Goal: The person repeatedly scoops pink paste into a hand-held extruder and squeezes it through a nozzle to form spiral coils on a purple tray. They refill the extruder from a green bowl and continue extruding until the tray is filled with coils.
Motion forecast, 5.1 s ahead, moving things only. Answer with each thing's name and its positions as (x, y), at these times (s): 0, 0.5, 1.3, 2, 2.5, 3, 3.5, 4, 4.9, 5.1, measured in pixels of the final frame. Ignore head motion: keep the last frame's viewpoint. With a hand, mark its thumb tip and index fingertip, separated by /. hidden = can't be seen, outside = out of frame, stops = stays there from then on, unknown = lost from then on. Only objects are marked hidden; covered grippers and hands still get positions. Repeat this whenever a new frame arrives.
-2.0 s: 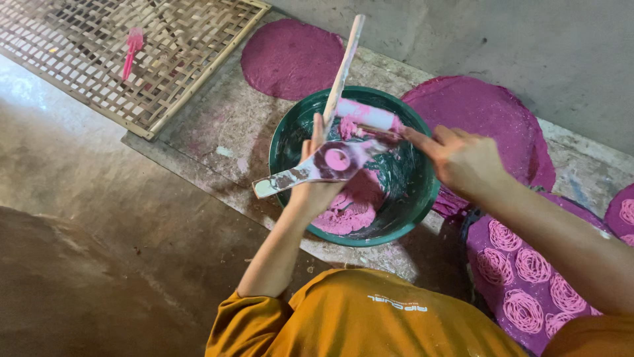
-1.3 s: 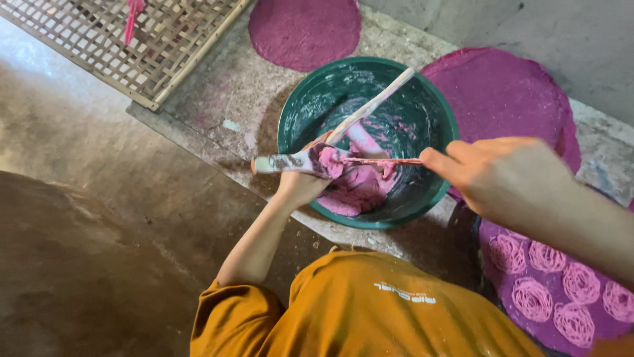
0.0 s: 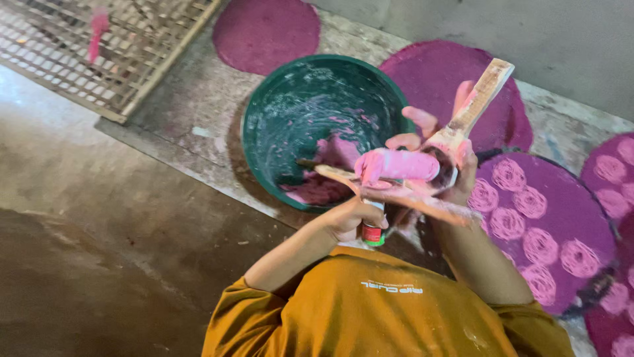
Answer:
wooden hand-held paste extruder: (416, 171) (467, 267) outside outside (560, 244) (554, 259) (526, 230) (530, 224) (538, 222) (555, 239)
round dark-rimmed tray with purple lining: (530, 230) (530, 230) (489, 229) (500, 236) (511, 223) stops
left hand: (380, 224)/(399, 200) (453, 277)/(453, 261) (568, 178)/(580, 185) (418, 189)/(419, 173) (410, 256)/(407, 252) (499, 179)/(558, 166) (477, 145)/(501, 148) (477, 141)/(496, 148) (448, 219)/(458, 191) (456, 221)/(465, 195)
right hand: (474, 152)/(433, 122) (504, 305)/(509, 269) outside (569, 309)/(579, 266) (559, 304)/(537, 260) (616, 310)/(529, 285) (563, 278)/(528, 279) (561, 260)/(525, 282) (571, 258)/(542, 259) (589, 281)/(546, 280)

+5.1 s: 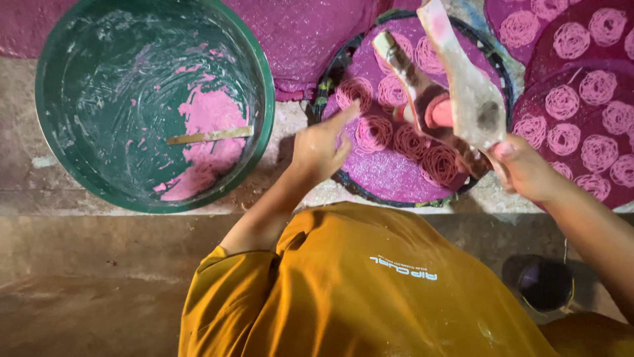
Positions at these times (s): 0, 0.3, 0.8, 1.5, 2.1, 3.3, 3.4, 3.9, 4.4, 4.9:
wooden hand-held paste extruder: (461, 107) (453, 176) (448, 170) (454, 150) (493, 139) (379, 15) outside outside (615, 261) outside
round purple mesh sheet: (302, 35) (302, 35) (302, 35) (302, 35) (302, 35) (302, 35) (302, 35) (302, 35) outside outside
left hand: (356, 136)/(358, 99) (367, 111)/(415, 85) (372, 105)/(392, 103) (381, 79)/(410, 79) (346, 172)/(357, 149) (261, 164)/(266, 162) (316, 187)/(320, 172) (317, 65)/(321, 41) (313, 38)/(304, 31) outside
right hand: (495, 142)/(463, 150) (499, 190)/(457, 201) (488, 192)/(466, 225) (489, 175)/(470, 198) (530, 186)/(479, 179) (378, 77)/(384, 49) (330, 49)/(347, 26) (425, 49)/(423, 36) (594, 252)/(628, 248) (621, 249)/outside

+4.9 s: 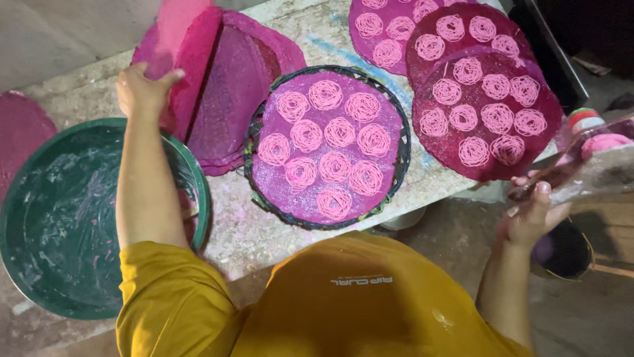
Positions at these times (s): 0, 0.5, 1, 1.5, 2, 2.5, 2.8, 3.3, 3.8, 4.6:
wooden hand-held paste extruder: (599, 154) (569, 135) (531, 119) (339, 173) (320, 162) (315, 152) (313, 144) (327, 127) (281, 133) (282, 120)
round purple mesh sheet: (180, 55) (295, 73) (328, 142) (315, 145) stops
left hand: (182, 61)/(152, 55) (310, 131)/(328, 101) (341, 211)/(350, 184) (228, 153)/(263, 130) (225, 150)/(244, 153) (220, 146)/(241, 146) (258, 143)/(277, 138) (295, 190)/(275, 159) (183, 129)/(209, 132) (196, 118)/(216, 117)
right hand: (543, 188)/(562, 171) (532, 169)/(556, 145) (491, 167)/(501, 145) (379, 169)/(376, 198) (355, 163)/(376, 180) (350, 155)/(369, 168) (344, 153)/(355, 161) (356, 137)/(361, 148) (314, 131)/(332, 147) (312, 119)/(328, 128)

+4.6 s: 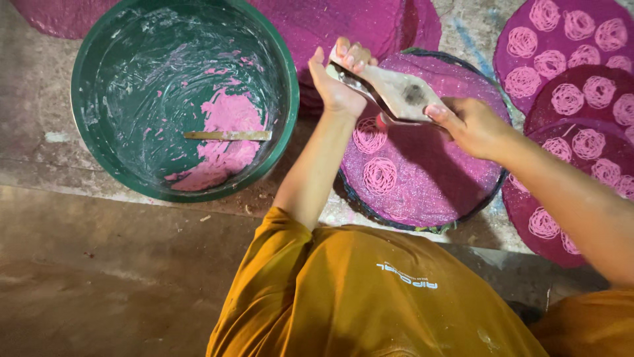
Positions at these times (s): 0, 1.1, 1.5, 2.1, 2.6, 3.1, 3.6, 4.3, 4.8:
wooden hand-held paste extruder: (401, 95) (416, 78) (415, 71) (424, 54) (443, 39) (353, 207) (219, 181) (126, 135) (146, 144)
flat wooden spatula: (227, 136) (227, 136) (227, 136) (227, 136) (227, 136) (227, 136) (218, 135) (207, 133) (268, 103)
left hand: (318, 45)/(341, 56) (338, 11)/(360, 27) (341, 15)/(359, 30) (349, 3)/(384, 7) (379, 61)/(375, 42) (345, 216)/(379, 195) (170, 205)/(199, 182) (148, 141)/(121, 128) (168, 147)/(138, 131)
right hand: (431, 111)/(435, 127) (445, 89)/(444, 116) (442, 83)/(442, 94) (454, 71)/(454, 86) (466, 61)/(462, 83) (411, 211)/(419, 156) (339, 217)/(336, 192) (242, 134)/(248, 129) (285, 104)/(274, 103)

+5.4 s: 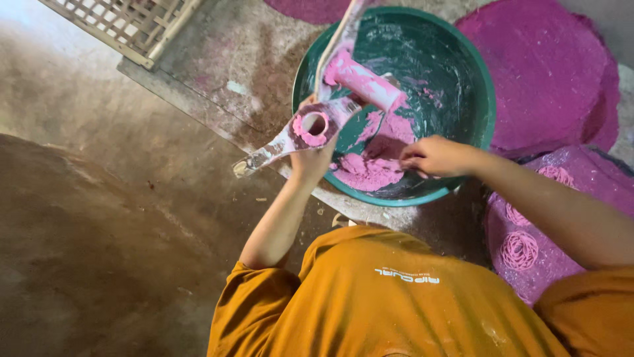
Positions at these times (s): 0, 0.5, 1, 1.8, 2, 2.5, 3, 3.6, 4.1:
wooden hand-held paste extruder: (322, 111) (374, 131) (350, 100) (377, 119) (369, 132) (384, 115) (571, 259) outside outside
flat wooden spatula: (394, 158) (394, 136) (369, 112) (400, 124) (382, 142) (376, 149) (370, 154) stops
left hand: (339, 119)/(322, 95) (379, 144)/(381, 116) (356, 113)/(344, 82) (366, 116)/(367, 84) (365, 147)/(375, 114) (373, 164)/(377, 145) (514, 247)/(526, 225) (619, 332)/outside (612, 200)/outside
right hand: (405, 165)/(402, 169) (419, 147)/(416, 147) (416, 153)/(405, 126) (422, 141)/(423, 138) (410, 157)/(409, 149) (429, 160)/(426, 125) outside outside outside

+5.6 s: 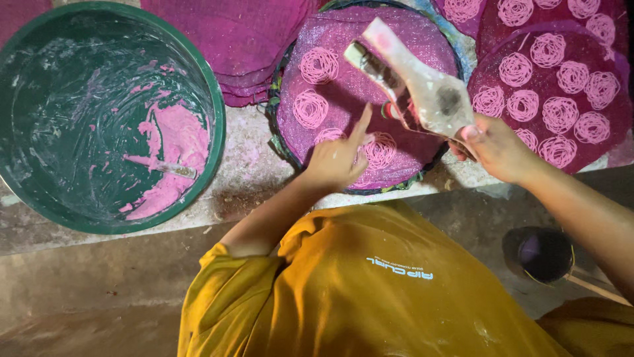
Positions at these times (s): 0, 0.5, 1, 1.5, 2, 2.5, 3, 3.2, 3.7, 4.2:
wooden hand-held paste extruder: (428, 97) (384, 87) (376, 76) (388, 67) (408, 50) (380, 37) (372, 25) (374, 33) (385, 14) (353, 109)
left hand: (362, 138)/(363, 116) (284, 24)/(311, 44) (288, 20)/(311, 40) (311, 20)/(349, 23) (350, 89)/(344, 61) outside outside outside outside/(367, 23) (369, 125)/(376, 97)
right hand: (467, 128)/(454, 145) (424, 102)/(426, 135) (414, 95)/(422, 121) (425, 86)/(435, 110) (443, 73)/(435, 93) (419, 51)/(427, 85) (408, 38)/(416, 61) (411, 43)/(419, 67) (423, 31)/(427, 57) (416, 137)/(436, 100)

